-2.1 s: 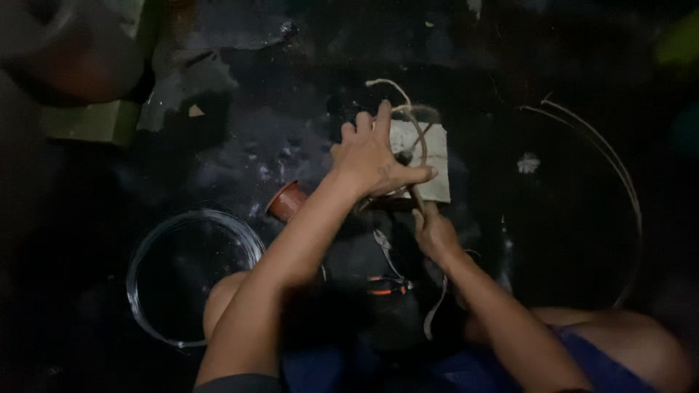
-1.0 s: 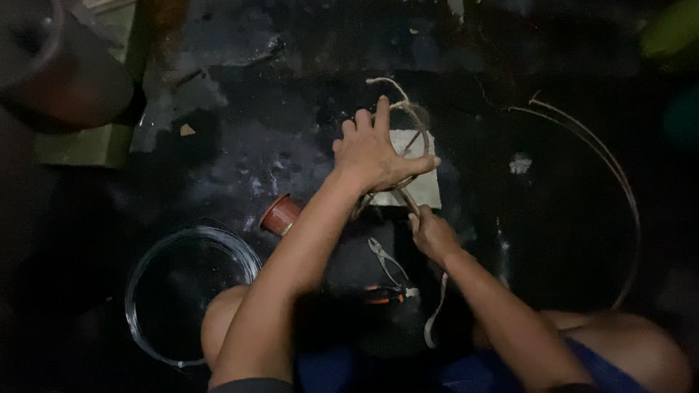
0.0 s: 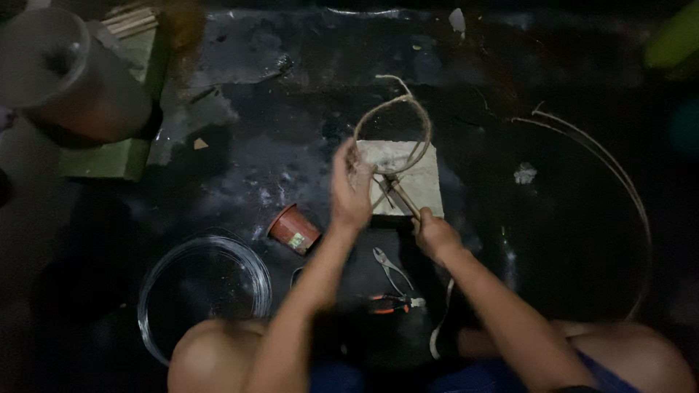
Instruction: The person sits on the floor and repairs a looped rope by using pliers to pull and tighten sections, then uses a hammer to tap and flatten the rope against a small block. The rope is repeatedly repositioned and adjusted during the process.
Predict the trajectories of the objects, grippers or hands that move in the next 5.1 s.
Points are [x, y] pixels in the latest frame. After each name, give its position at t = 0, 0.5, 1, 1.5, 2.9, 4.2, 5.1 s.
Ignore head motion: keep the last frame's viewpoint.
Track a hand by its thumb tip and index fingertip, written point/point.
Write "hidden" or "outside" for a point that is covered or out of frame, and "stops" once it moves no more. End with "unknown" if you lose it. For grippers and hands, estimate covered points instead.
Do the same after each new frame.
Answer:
looped rope frame: [398, 164] [400, 151] [379, 149] [385, 146] [392, 136] [376, 137] [341, 166]
left hand: [368, 161]/[354, 134] [375, 184]/[377, 195] [349, 185]/[359, 198] [357, 181]/[364, 191] [368, 170]/[377, 182] [352, 178]/[361, 180] [296, 179]/[318, 182]
right hand: [413, 220]/[421, 218] [415, 215]/[421, 215] [417, 218]/[422, 218] [415, 222]/[421, 222] [408, 226]/[416, 226] [405, 227]/[414, 226] [408, 234]/[414, 232]

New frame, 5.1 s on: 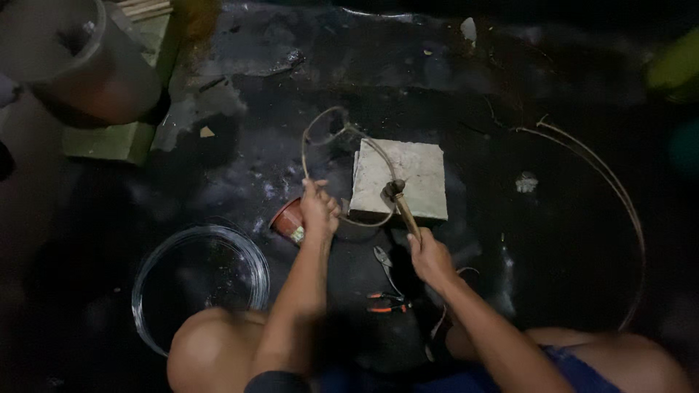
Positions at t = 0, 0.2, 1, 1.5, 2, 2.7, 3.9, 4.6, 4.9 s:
looped rope frame: [348, 164] [351, 168] [354, 179] [354, 181] [354, 183] [355, 185] [353, 185] [355, 175] [379, 142]
wooden-handled hammer: [407, 216] [412, 216] [430, 186] [420, 187] [407, 185] [402, 172] [414, 197] [424, 206] [431, 209]
left hand: [303, 174]/[324, 179] [305, 176]/[325, 181] [306, 186]/[324, 196] [306, 187]/[324, 198] [306, 187]/[323, 199] [307, 190]/[324, 203] [305, 196]/[323, 206] [311, 183]/[329, 195] [339, 164]/[354, 181]
right hand: [410, 236]/[416, 234] [415, 235]/[419, 233] [430, 208]/[436, 206] [423, 209]/[431, 212] [415, 204]/[424, 205] [409, 194]/[416, 191] [418, 217]/[427, 219] [424, 226]/[431, 222] [432, 231]/[437, 233]

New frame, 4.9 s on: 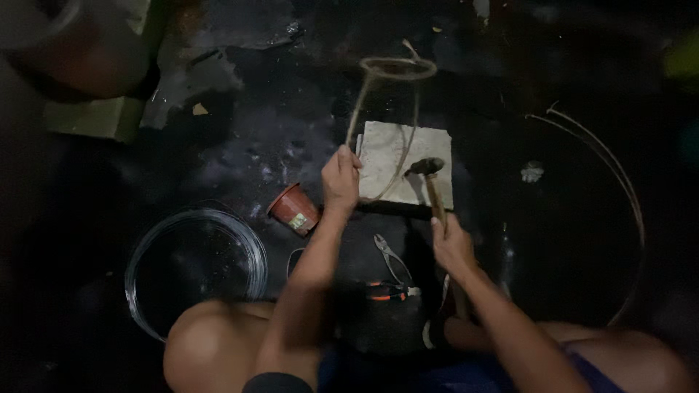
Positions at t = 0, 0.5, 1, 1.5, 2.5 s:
looped rope frame: [386, 126] [401, 134] [405, 137] [410, 138] [412, 137]
wooden-handled hammer: [435, 196] [416, 201] [411, 201] [413, 200] [414, 195]
left hand: [343, 147]/[357, 166] [368, 149]/[375, 170] [382, 146]/[382, 164] [394, 139]/[392, 156] [384, 156]/[386, 177]
right hand: [435, 219]/[440, 220] [420, 221]/[427, 217] [418, 224]/[424, 223] [418, 225]/[427, 225] [418, 218]/[425, 216]

